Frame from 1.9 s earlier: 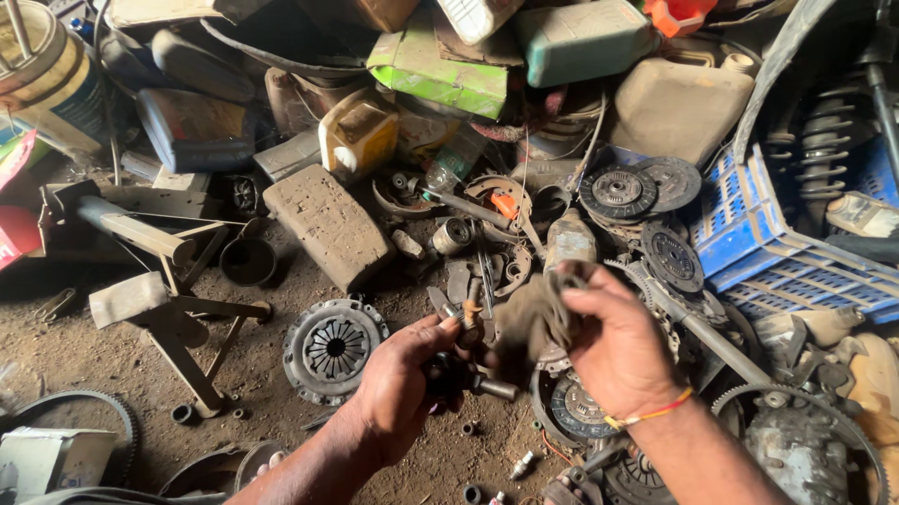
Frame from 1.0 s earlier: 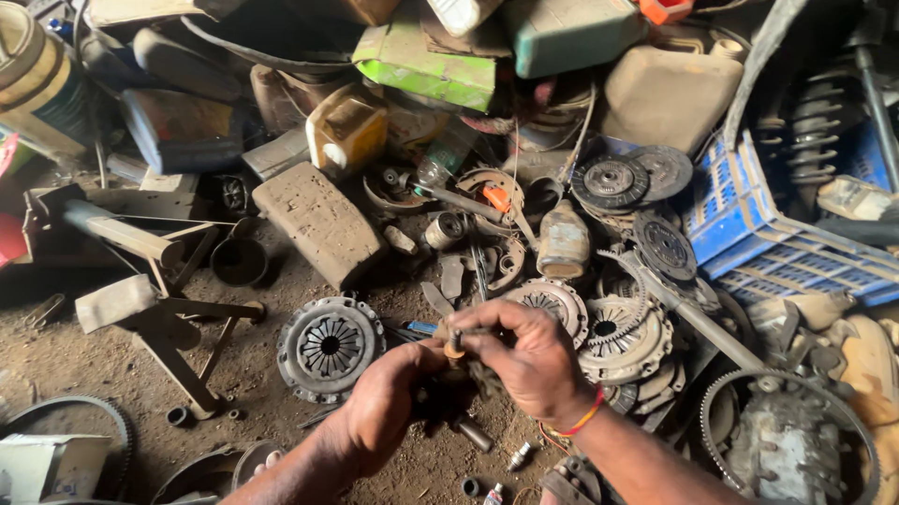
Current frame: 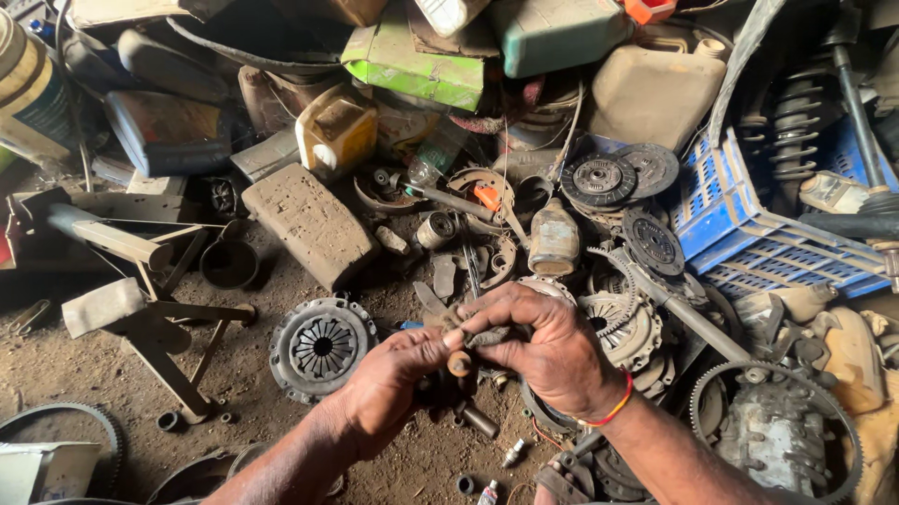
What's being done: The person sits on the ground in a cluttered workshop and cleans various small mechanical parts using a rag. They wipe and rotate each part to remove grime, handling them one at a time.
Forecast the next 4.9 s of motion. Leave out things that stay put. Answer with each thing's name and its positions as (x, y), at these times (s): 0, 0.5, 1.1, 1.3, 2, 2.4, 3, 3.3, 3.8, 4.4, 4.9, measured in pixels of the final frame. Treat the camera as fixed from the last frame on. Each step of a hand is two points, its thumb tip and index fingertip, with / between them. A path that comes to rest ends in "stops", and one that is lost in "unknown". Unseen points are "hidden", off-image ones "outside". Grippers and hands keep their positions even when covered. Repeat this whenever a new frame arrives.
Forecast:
dirty brown rag: (492, 337) (529, 298) (486, 323) (495, 301) (495, 316) (493, 301) (473, 339) (483, 321) (495, 310) (479, 321) (450, 455)
dark metal part with protruding studs: (452, 379) (451, 352) (466, 367) (466, 355) (457, 346) (442, 376) (433, 380) (447, 367) (400, 339) (393, 326) (467, 356)
left hand: (453, 332)/(457, 364) (451, 336)/(470, 328) (471, 366)/(476, 356) (487, 364)/(485, 350) (478, 346)/(467, 344) (450, 326)/(457, 356) (431, 316)/(452, 355) (454, 323)/(453, 342) (383, 292)/(410, 304) (366, 283)/(391, 315) (479, 366)/(459, 334)
right hand: (475, 353)/(465, 335) (550, 262)/(545, 254) (479, 338)/(471, 322) (504, 288)/(497, 274) (481, 326)/(479, 304) (507, 284)/(498, 282) (472, 358)/(461, 325) (476, 327)/(475, 303) (505, 296)/(497, 279) (475, 309)/(472, 313) (491, 306)/(427, 346)

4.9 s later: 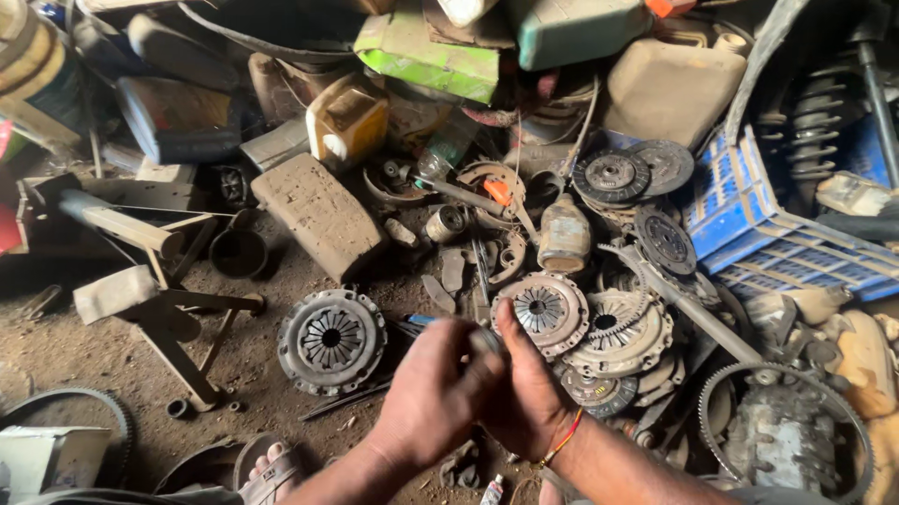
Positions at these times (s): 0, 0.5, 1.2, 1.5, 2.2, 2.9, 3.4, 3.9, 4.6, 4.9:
dirty brown rag: (461, 466) (461, 466) (461, 466) (461, 466) (461, 466) (461, 466) (461, 466) (445, 457) (466, 373) (518, 367)
dark metal part with protruding studs: (482, 351) (507, 380) (884, 160) hidden hidden hidden hidden hidden hidden hidden
small metal part with coil spring: (496, 359) (496, 359) (496, 359) (496, 359) (500, 359) (392, 272) (399, 278) (426, 268) (424, 287) (420, 299)
left hand: (495, 361)/(473, 328) (511, 368)/(491, 320) (527, 369)/(507, 321) (512, 324)/(489, 283) (432, 269)/(413, 228) (402, 291)/(395, 293) (394, 293)/(384, 291) (402, 266)/(412, 296) stops
right hand: (508, 301)/(441, 340) (499, 346)/(496, 361) outside/(890, 176) (631, 283)/(618, 292) (492, 382)/(504, 362) (405, 314)/(411, 294) (417, 323)/(414, 321) (453, 439)/(449, 426) (483, 345)/(484, 343) (511, 314)/(515, 300)

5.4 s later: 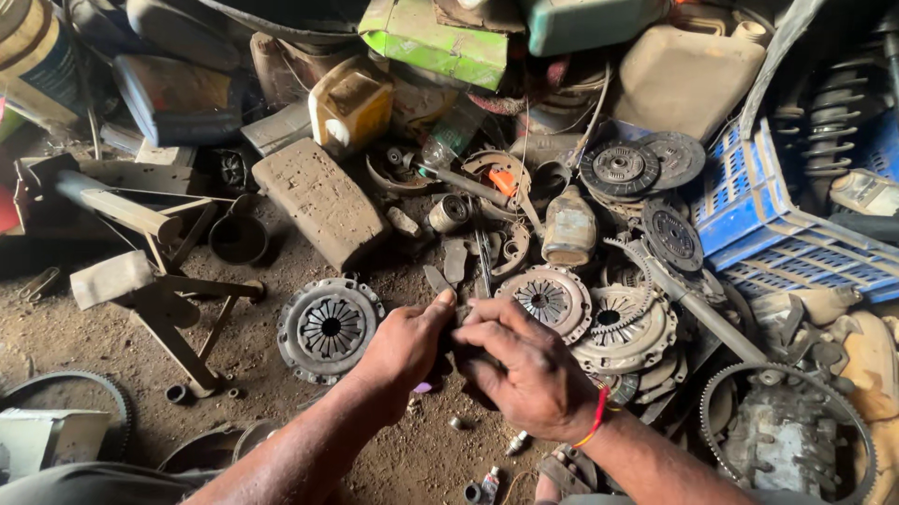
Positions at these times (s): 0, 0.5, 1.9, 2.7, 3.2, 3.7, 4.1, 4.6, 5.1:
dirty brown rag: (471, 358) (476, 362) (546, 290) (483, 366) (519, 315) (478, 338) (494, 314) (494, 318) (500, 332)
small metal part with coil spring: (455, 323) hidden (457, 310) (450, 313) (463, 318) (459, 319) (428, 298) (466, 353) (479, 339)
left hand: (449, 292)/(458, 340) (458, 292)/(466, 340) (423, 281)/(434, 316) (468, 308)/(451, 302) (470, 331)/(463, 321) (456, 314)/(475, 303) (429, 293)/(438, 281) (462, 312)/(481, 310) (453, 321)/(472, 321)
right hand: (473, 365)/(464, 341) (492, 322)/(486, 306) (574, 261)/(549, 259) (501, 323)/(481, 322) (551, 268)/(540, 263) (502, 324)/(492, 312) (513, 290)/(508, 284) (484, 318)/(485, 302) (488, 324)/(479, 313)

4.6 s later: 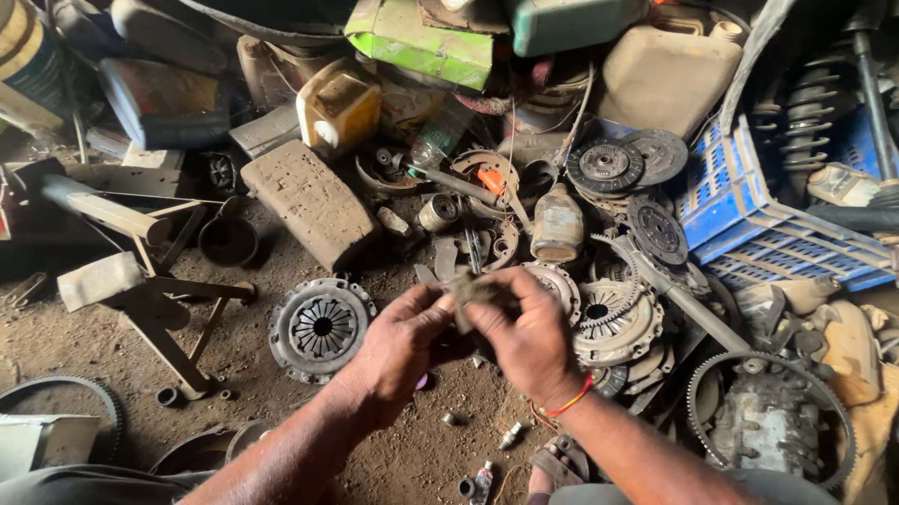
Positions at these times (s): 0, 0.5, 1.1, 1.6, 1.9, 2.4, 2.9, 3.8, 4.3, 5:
dirty brown rag: (478, 303) (485, 320) (457, 306) (485, 329) (439, 307) (457, 334) (510, 317) (464, 327) (457, 332) (497, 299)
small metal part with coil spring: (449, 334) (458, 322) (436, 334) (451, 313) (436, 345) (423, 324) (462, 309) (430, 292) (426, 319) (452, 309)
left hand: (447, 299)/(467, 298) (439, 309)/(458, 309) (431, 301)/(448, 293) (433, 295)/(454, 292) (437, 310)/(457, 303) (446, 324)/(437, 308) (466, 322)/(459, 281) (443, 290)/(434, 288) (429, 280)/(433, 311) (435, 289)/(432, 284)
right hand: (468, 304)/(470, 289) (474, 313)/(466, 302) (447, 322)/(451, 296) (493, 296)/(490, 278) (450, 332)/(439, 285) (464, 359)/(455, 290) (531, 259)/(525, 260) (467, 334)/(456, 282) (459, 334)/(447, 284) (476, 305)/(459, 291)

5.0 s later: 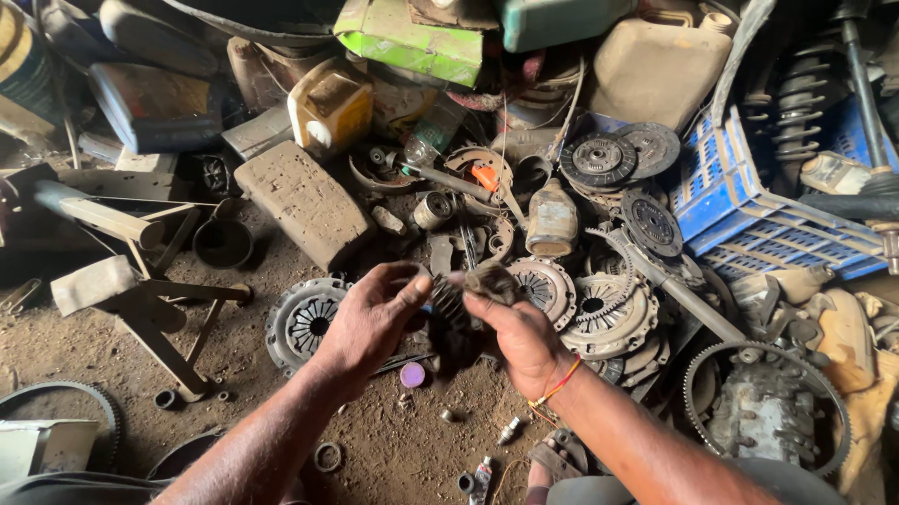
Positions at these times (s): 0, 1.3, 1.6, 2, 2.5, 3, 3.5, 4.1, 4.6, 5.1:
dirty brown rag: (489, 292) (444, 309) (457, 316) (486, 291) (442, 319) (460, 312) (467, 296) (469, 305) (443, 327) (483, 287)
small metal part with coil spring: (444, 303) (418, 345) (433, 355) (457, 342) (417, 361) (439, 358) (425, 342) (446, 354) (424, 361) (450, 331)
left hand: (425, 283)/(424, 279) (411, 278)/(430, 288) (425, 289)/(447, 309) (434, 294)/(462, 316) (411, 285)/(433, 337) (428, 293)/(441, 356) (400, 267)/(442, 318) (437, 288)/(453, 362) (415, 276)/(440, 322) (438, 283)/(452, 345)
right hand: (468, 298)/(451, 285) (428, 326)/(424, 267) (441, 333)/(432, 310) (469, 310)/(458, 302) (435, 338)/(421, 280) (446, 315)/(459, 303) (471, 316)/(446, 281) (463, 306)/(455, 301) (438, 335)/(425, 273) (478, 300)/(463, 291)

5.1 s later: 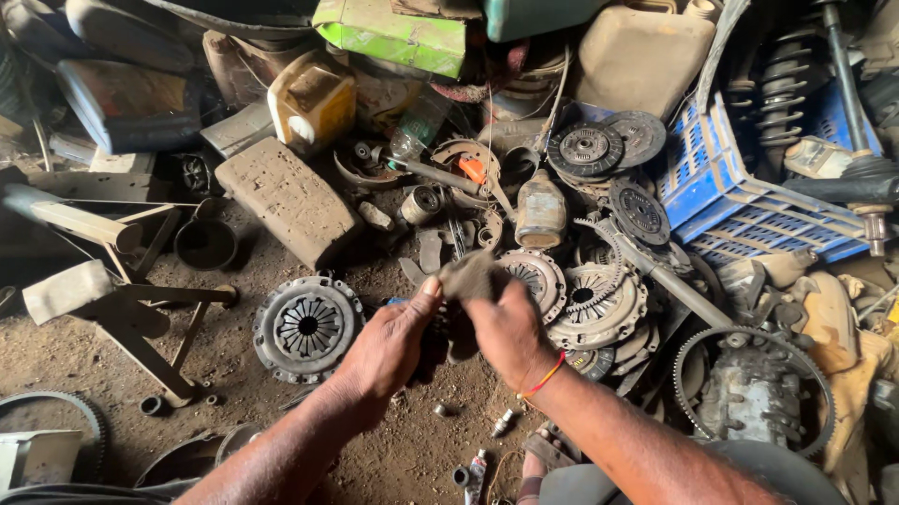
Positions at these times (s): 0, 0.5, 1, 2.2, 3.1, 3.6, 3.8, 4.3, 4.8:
dirty brown rag: (471, 283) (439, 311) (633, 212) (655, 227) (623, 218) (444, 296) (402, 391) (519, 248) (476, 285)
small metal part with coil spring: (438, 330) (416, 350) hidden hidden hidden hidden hidden hidden hidden
black wiper blade: hidden hidden (440, 326) (440, 326) (412, 274) (416, 261) (369, 246) (410, 322) (442, 322)
left hand: (424, 282)/(441, 344) (410, 284)/(437, 313) (434, 438)/(409, 444) (425, 331)/(440, 309) (422, 285)/(420, 291) (400, 255)/(422, 276) (363, 237)/(384, 252) (423, 266)/(433, 273) (445, 299)/(451, 313)
right hand: (466, 297)/(450, 288) (444, 331)/(410, 277) (661, 185)/(661, 159) (704, 194)/(692, 178) (646, 197)/(631, 179) (445, 311)/(441, 246) (428, 343)/(420, 309) (521, 260)/(499, 222) (465, 280)/(450, 246)

